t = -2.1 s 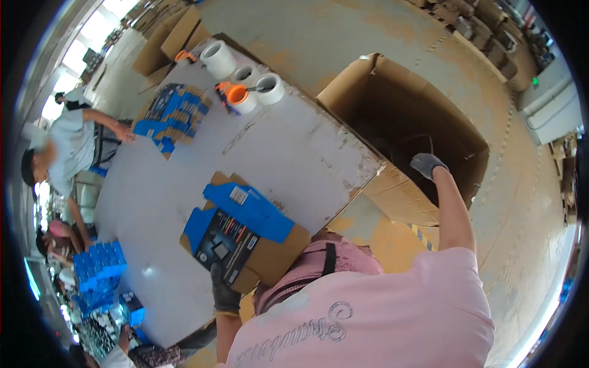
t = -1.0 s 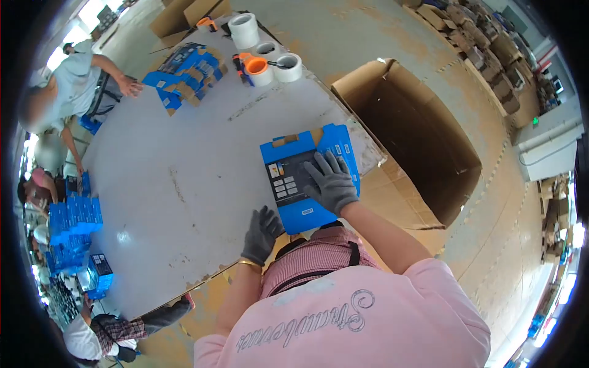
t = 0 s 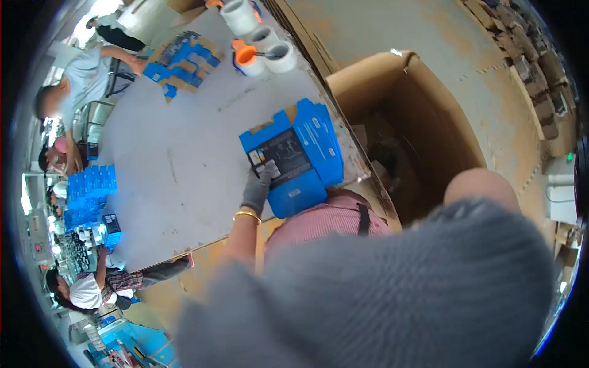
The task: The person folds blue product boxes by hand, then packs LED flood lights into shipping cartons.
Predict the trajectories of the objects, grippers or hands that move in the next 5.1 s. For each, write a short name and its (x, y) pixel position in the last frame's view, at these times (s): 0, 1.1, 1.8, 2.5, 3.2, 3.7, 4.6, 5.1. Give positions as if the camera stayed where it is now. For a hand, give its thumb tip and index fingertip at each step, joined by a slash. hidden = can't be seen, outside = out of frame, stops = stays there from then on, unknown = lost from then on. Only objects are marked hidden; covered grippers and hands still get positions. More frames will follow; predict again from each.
stack of flat blue box blanks: (291, 161) (280, 150) stops
blue flood light box: hidden (294, 157) (310, 145) (295, 172) (247, 193) (237, 196) (177, 233) (191, 243)
left hand: (271, 163)/(268, 160) (265, 166)/(251, 164) (291, 198)/(289, 171) (273, 207)/(264, 182) (234, 231)/(231, 205) (221, 228)/(195, 169) (197, 242)/(177, 226) (217, 256)/(186, 231)
right hand: (242, 247)/(204, 212) (324, 152)/(327, 130) (337, 106)/(331, 94) (337, 155)/(342, 103) (283, 165)/(292, 116) (268, 210)/(255, 147) (185, 253)/(149, 234) (180, 260)/(192, 251)

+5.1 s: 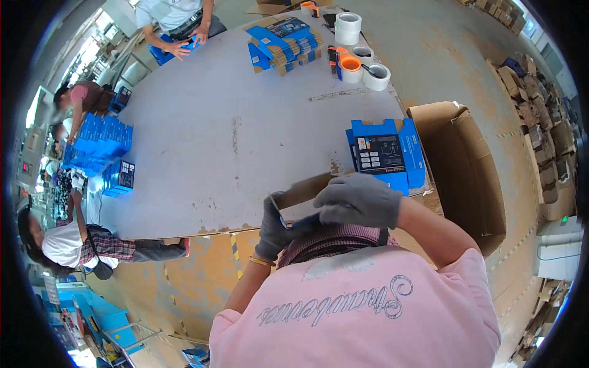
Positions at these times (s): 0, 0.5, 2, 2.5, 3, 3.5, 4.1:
blue flood light box: (308, 204) (311, 204) (323, 193) (323, 192) (319, 192) (308, 211) (312, 193)
left hand: (316, 231)/(285, 195) (313, 229)/(303, 194) (301, 185)/(303, 178) (310, 194)/(308, 183) (292, 183)/(301, 176) (286, 207)/(287, 191) (301, 210)/(283, 169)
right hand: (325, 212)/(330, 208) (307, 204)/(313, 198) (342, 188)/(333, 169) (337, 187)/(332, 172) (344, 176)/(344, 175) (322, 216)/(323, 192) (331, 208)/(332, 164)

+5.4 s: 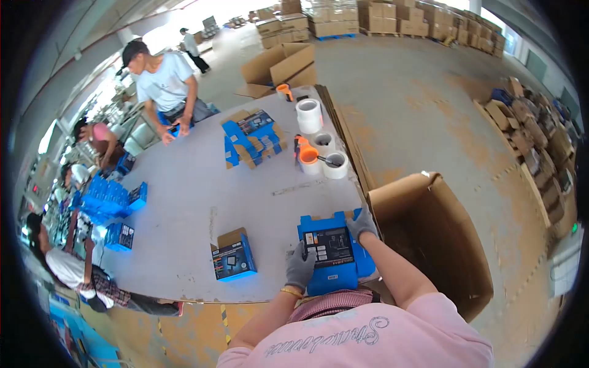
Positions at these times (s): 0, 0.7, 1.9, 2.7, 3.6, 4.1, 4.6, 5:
blue flood light box: (333, 247) (396, 234) (348, 266) (352, 266) (324, 261) (240, 268) (216, 256) (231, 254)
left hand: (313, 252)/(303, 244) (374, 280)/(374, 248) (333, 263)/(332, 247) (344, 269)/(342, 251) (310, 287)/(294, 239) (228, 276)/(219, 258) (181, 265)/(193, 258) (207, 263)/(208, 259)
right hand: (347, 218)/(365, 205) (414, 216)/(409, 198) (366, 252)/(361, 230) (364, 265)/(359, 243) (339, 279)/(335, 236) (255, 280)/(230, 256) (231, 270)/(208, 253) (251, 271)/(238, 261)

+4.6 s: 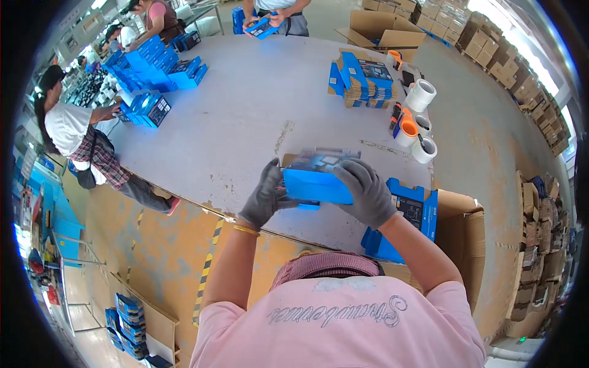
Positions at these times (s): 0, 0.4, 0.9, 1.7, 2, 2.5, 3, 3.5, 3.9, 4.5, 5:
blue flood light box: (319, 178) (298, 179) stops
blue flood light box: hidden (406, 212) (412, 216) (412, 220) (417, 221) (444, 232) (460, 235) (431, 236) (430, 240) (422, 243) (414, 241)
left hand: (282, 172)/(289, 168) (274, 179)/(271, 173) (392, 226)/(390, 210) (394, 214)/(390, 205) (395, 210)/(388, 202) (434, 235)/(434, 231) (443, 235)/(439, 205) (411, 228)/(421, 217) (425, 223)/(429, 217) (428, 234)/(426, 218) (409, 220)/(399, 233)
right hand: (340, 202)/(336, 172) (337, 210)/(333, 193) (425, 198)/(440, 198) (431, 195)/(439, 200) (441, 198)/(449, 198) (464, 213)/(465, 209) (483, 235)/(477, 204) (444, 232)/(444, 215) (443, 230)/(436, 219) (432, 241)/(430, 222) (447, 238)/(431, 239)

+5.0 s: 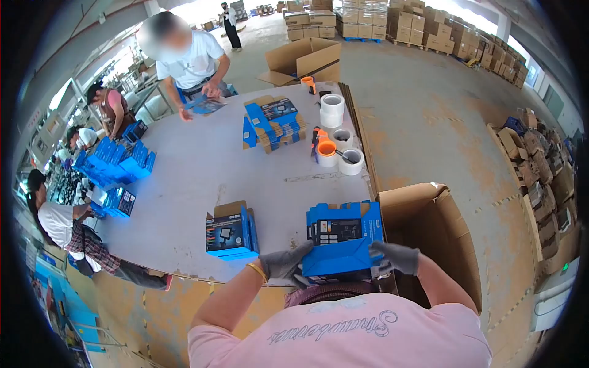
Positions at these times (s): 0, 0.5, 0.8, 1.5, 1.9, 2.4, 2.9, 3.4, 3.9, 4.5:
blue flood light box: (339, 259) (240, 233) (219, 230) (220, 236) stops
blue flood light box: (342, 228) (342, 228) (342, 228) (342, 237) (350, 235) (372, 238) (349, 244) (349, 251) (346, 263) (351, 264)
left hand: (312, 243)/(320, 257) (211, 242)/(211, 224) (197, 234)/(194, 221) (321, 239)/(317, 235) (341, 239)/(342, 234) (363, 263)/(361, 233) (339, 267)/(326, 234) (328, 244)/(332, 234) (334, 254)/(341, 247) (345, 260)/(347, 244)
right hand: (373, 245)/(364, 250) (259, 232)/(271, 202) (231, 230)/(235, 207) (369, 219)/(377, 211) (376, 220)/(380, 212) (396, 216)/(394, 209) (376, 227)/(368, 225) (369, 236)/(362, 232) (378, 241)/(368, 236) (362, 258)/(357, 242)

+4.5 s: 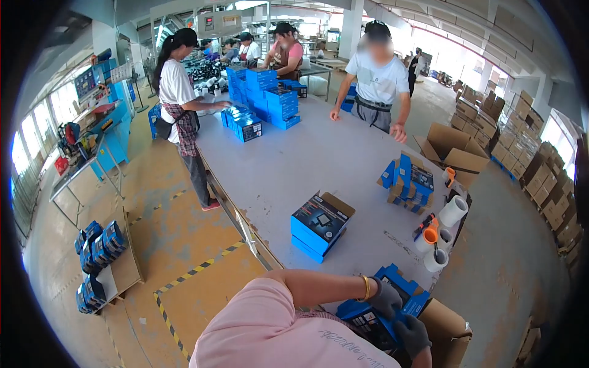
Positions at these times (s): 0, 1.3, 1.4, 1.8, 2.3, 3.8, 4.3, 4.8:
blue flood light box: (382, 327) (322, 209) stops
blue flood light box: hidden (392, 289) (392, 289) (394, 299) (420, 308) (396, 323) (394, 328) (391, 324)
left hand: (390, 320)/(398, 311) (306, 190)/(307, 177) (309, 184)/(312, 175) (369, 297)/(370, 289) (390, 314)/(397, 308) (403, 301)/(410, 297) (405, 313)/(403, 305) (392, 302)/(405, 300)
right hand: (397, 328)/(403, 316) (336, 240)/(352, 225) (350, 246)/(363, 233) (407, 322)/(415, 320) (433, 318)/(431, 318) (417, 325)/(419, 311) (411, 327)/(414, 315) (409, 318)/(406, 313)

